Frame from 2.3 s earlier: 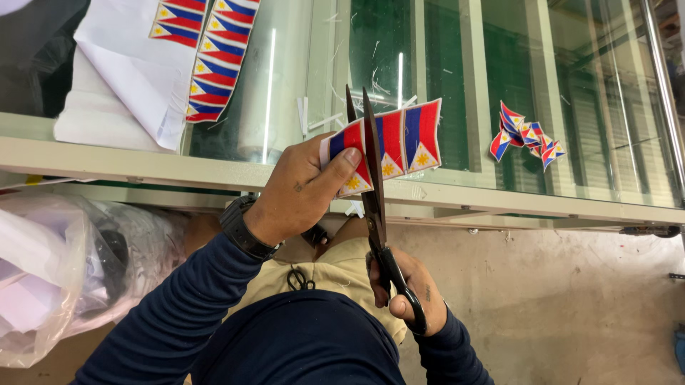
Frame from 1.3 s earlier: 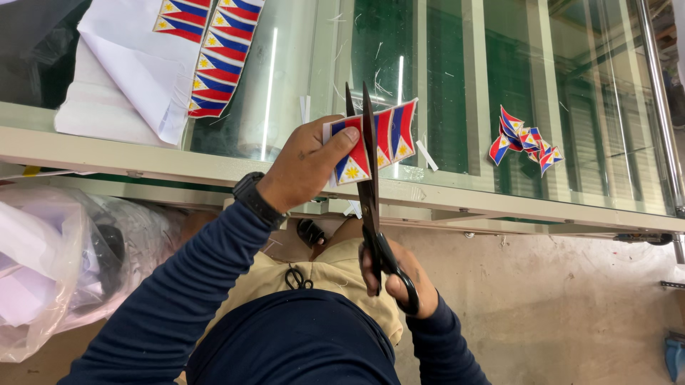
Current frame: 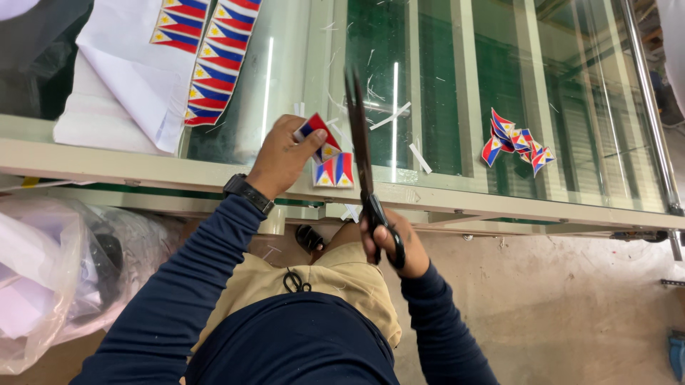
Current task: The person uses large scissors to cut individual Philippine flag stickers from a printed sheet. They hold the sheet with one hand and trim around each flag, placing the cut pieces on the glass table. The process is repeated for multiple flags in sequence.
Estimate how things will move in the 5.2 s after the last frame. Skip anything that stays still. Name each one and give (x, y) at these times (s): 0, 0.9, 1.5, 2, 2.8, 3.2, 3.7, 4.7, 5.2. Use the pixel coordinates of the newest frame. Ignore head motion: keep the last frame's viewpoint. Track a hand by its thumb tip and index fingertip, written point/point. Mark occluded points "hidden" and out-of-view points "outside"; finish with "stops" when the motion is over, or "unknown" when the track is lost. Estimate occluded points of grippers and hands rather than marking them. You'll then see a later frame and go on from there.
large black scissors: (367, 187) (397, 113) (380, 121) (355, 214) (358, 213) (358, 214) (361, 210) (356, 202) (369, 224)
Philippine flag sticker: (318, 138) (313, 155) (330, 174) (303, 128) (327, 133) (325, 133) (327, 132) (312, 127) (317, 139)
left hand: (324, 133)/(323, 133) (331, 168)/(325, 160) (338, 179)/(343, 189) (323, 133)/(343, 154) (344, 137)/(338, 123) (342, 135)/(338, 121) (343, 133)/(340, 119) (330, 135)/(346, 139) (319, 163)/(332, 155)
right hand: (377, 230)/(364, 227) (356, 180)/(365, 163) (347, 196)/(357, 175) (363, 295)/(343, 259) (361, 290)/(346, 257) (363, 290)/(349, 260) (365, 288)/(354, 263) (368, 274)/(354, 256) (402, 303)/(366, 274)

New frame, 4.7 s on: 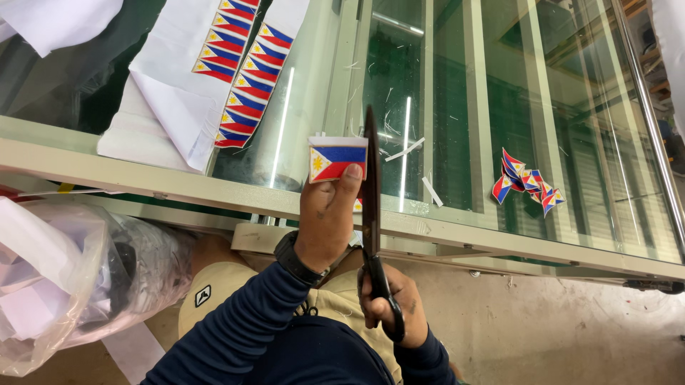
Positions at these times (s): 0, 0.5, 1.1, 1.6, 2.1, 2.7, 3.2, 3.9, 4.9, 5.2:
large black scissors: (371, 233) (383, 256) (384, 254) (384, 254) (384, 255) (381, 259) (379, 257) (380, 254) (378, 246) (381, 245)
Philippine flag sticker: (337, 160) (340, 172) (353, 180) (353, 181) (352, 180) (352, 187) (354, 193) (358, 193) (361, 209) (365, 209)
left hand: (354, 170)/(367, 173) (341, 194)/(353, 187) (352, 204)/(355, 199) (353, 205)/(359, 199) (353, 204)/(358, 199) (355, 192)/(356, 202) (358, 197)/(354, 202) (360, 196)/(353, 210) (366, 192)/(358, 212) (369, 193)/(361, 211)
right hand: (381, 307)/(365, 287) (414, 340)/(376, 306) (415, 341)/(379, 302) (411, 341)/(384, 308) (405, 343)/(390, 317) (407, 348)/(377, 311) (399, 343)/(371, 305) (395, 340)/(381, 313) (396, 336)/(368, 297) (396, 336)/(374, 303)

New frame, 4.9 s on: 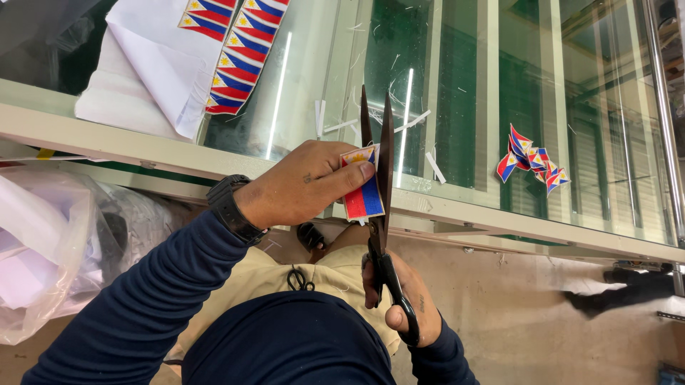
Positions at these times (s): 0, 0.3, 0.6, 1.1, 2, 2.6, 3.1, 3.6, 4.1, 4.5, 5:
large black scissors: (379, 222) (383, 222) (382, 222) (379, 219) (440, 290) (454, 235) (416, 211) (351, 224) (363, 231) stops
Philippine flag sticker: (363, 184) (367, 183) (367, 183) (361, 182) (499, 165) (505, 166) stops
Philippine flag sticker: hidden hidden hidden hidden (335, 166) (334, 166) (326, 154) (291, 143) (322, 161) (330, 160) (339, 163)
Philippine flag sticker: hidden hidden hidden hidden (353, 168) (354, 168) (348, 146) (321, 127) (356, 150) (365, 148) (374, 152)
left hand: (370, 166)/(360, 186) (373, 166)/(363, 186) (374, 164)/(361, 187) (369, 163)/(356, 184) (492, 161)/(472, 179) (332, 181)/(321, 148) (324, 141)/(313, 132) (310, 150)/(285, 124) (337, 174)/(336, 177) (341, 171)/(340, 171) (349, 175)/(340, 180)
right hand: (396, 316)/(366, 274) (396, 316)/(372, 280) (388, 312)/(374, 284) (384, 301)/(377, 283) (400, 320)/(410, 316) (418, 294)/(416, 262) (385, 268)/(387, 250) (362, 297)/(347, 269) (375, 302)/(357, 274) (381, 306)/(359, 276) (382, 306)/(362, 277)

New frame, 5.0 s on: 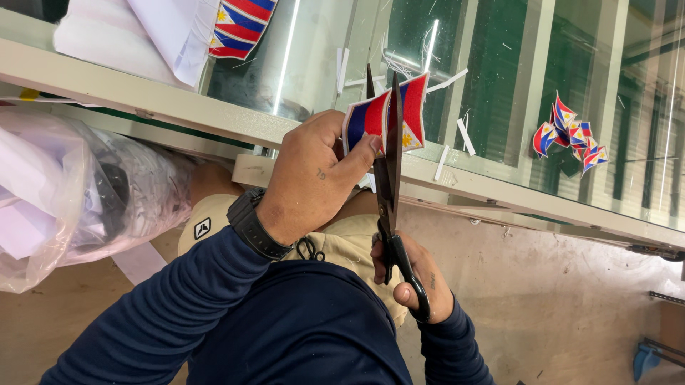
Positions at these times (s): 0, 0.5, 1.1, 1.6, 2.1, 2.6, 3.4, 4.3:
large black scissors: (389, 205) (396, 208) (401, 210) (398, 208) (398, 205) (397, 202) (367, 192) (368, 187)
Philippine flag sticker: (367, 125) (374, 127) (377, 132) (381, 148) (381, 153) (381, 152) (337, 134) (343, 146)
Philippine flag sticker: (411, 113) (424, 114) (428, 116) (427, 134) (430, 139) (423, 133) hidden (392, 140)
left hand: (377, 140)/(364, 145) (388, 141)/(380, 141) (392, 145)/(393, 144) (390, 140)/(383, 156) (390, 143)/(382, 164) (391, 140)/(384, 162) (341, 127)/(348, 145) (345, 138)/(360, 150)
right hand: (401, 291)/(376, 253) (407, 299)/(385, 262) (399, 301)/(393, 270) (417, 308)/(386, 262) (409, 300)/(387, 264) (403, 292)/(392, 267) (381, 241)/(372, 244) (386, 249)/(363, 239)

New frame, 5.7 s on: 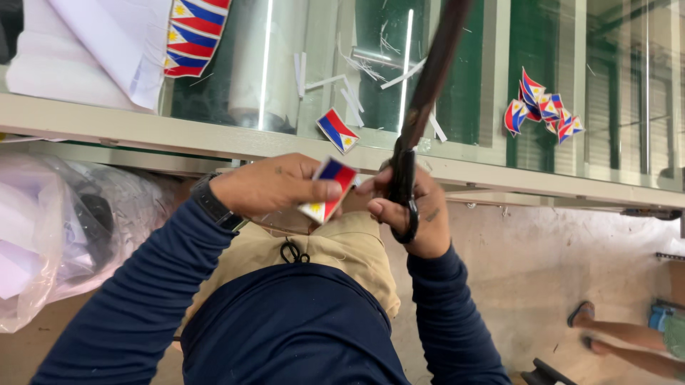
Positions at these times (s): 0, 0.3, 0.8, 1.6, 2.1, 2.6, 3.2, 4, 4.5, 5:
large black scissors: (415, 123) (452, 115) (396, 200) (397, 204) (398, 206) (401, 208) (432, 180) (378, 202) stops
Philippine flag sticker: (327, 189) (339, 196) (345, 137) (376, 134) (380, 137) (385, 140) (337, 115) (351, 102) (366, 100) (366, 100)
left hand: (338, 188)/(340, 206) (329, 195)/(337, 182) (364, 142)/(375, 141) (392, 138)/(391, 130) (395, 141)/(400, 130) (403, 141)/(411, 127) (355, 129)/(356, 114) (354, 113)/(347, 122) (369, 110)/(356, 122) (370, 107)/(357, 119)
right hand: (371, 206)/(381, 185) (374, 190)/(396, 170) (405, 295)/(373, 245) (399, 304)/(374, 256) (397, 306)/(377, 262) (393, 307)/(380, 271) (415, 284)/(394, 243) (385, 301)/(361, 253) (384, 299)/(362, 252) (382, 295)/(368, 257)

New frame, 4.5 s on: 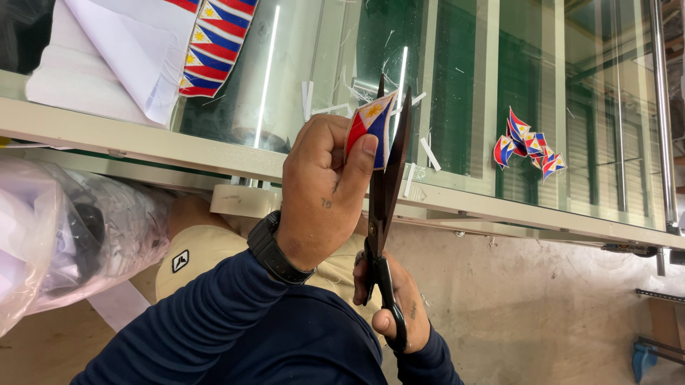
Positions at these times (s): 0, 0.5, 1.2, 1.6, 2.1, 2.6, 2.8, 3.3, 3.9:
large black scissors: (378, 222) (378, 223) (380, 221) (380, 210) (374, 210) (375, 205) (376, 206) (378, 205) (371, 205)
Philippine flag sticker: (370, 130) (370, 130) (374, 128) (371, 145) (364, 141) (365, 154) (369, 155) (369, 154) (357, 157)
left hand: (373, 140)/(360, 150) (374, 137)/(361, 147) (377, 132)/(361, 148) (373, 149)/(364, 158) (367, 146)/(359, 154) (366, 158)/(364, 161) (369, 159)/(366, 162) (371, 158)/(368, 161) (358, 161)/(357, 168)
right hand: (380, 321)/(358, 274) (378, 316)/(363, 280) (370, 312)/(368, 283) (383, 304)/(359, 263) (376, 300)/(355, 259) (377, 292)/(356, 256) (378, 293)/(358, 260) (374, 292)/(361, 264) (369, 283)/(363, 268)

